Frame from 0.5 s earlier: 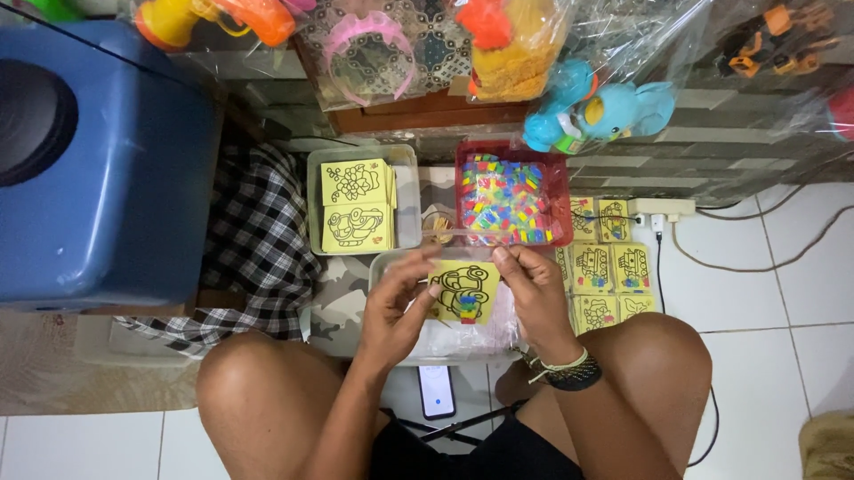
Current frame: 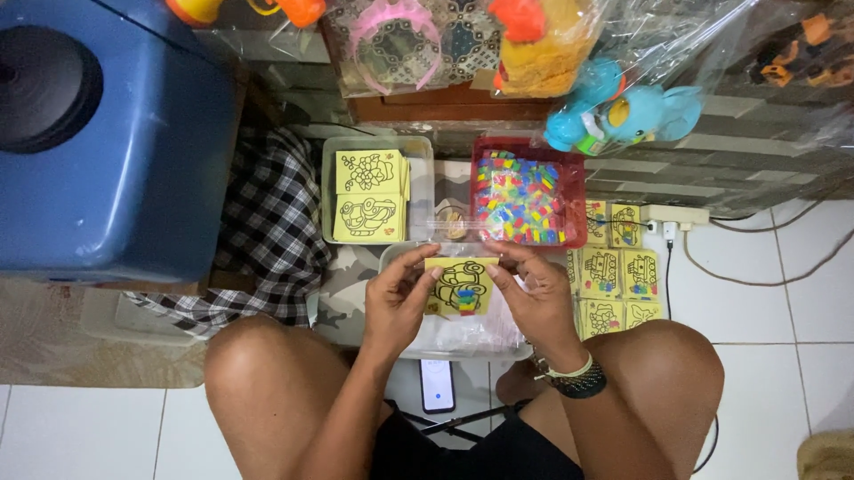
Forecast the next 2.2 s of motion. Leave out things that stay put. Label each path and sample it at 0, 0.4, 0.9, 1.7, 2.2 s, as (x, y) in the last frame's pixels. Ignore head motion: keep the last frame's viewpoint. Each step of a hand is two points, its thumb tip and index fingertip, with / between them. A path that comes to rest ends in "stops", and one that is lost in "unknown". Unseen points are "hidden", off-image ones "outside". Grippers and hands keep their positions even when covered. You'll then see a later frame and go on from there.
clear plastic packet with yellow picture card and colored pieces: (460, 285) (461, 278) (465, 269) (474, 283) (478, 279)
left hand: (442, 270)/(441, 245) (438, 271)/(436, 252) (436, 268)/(435, 262) stops
right hand: (487, 270)/(488, 245) (491, 264)/(488, 253) (491, 262)/(489, 258) (498, 257)/(504, 247) (501, 256)/(512, 244)

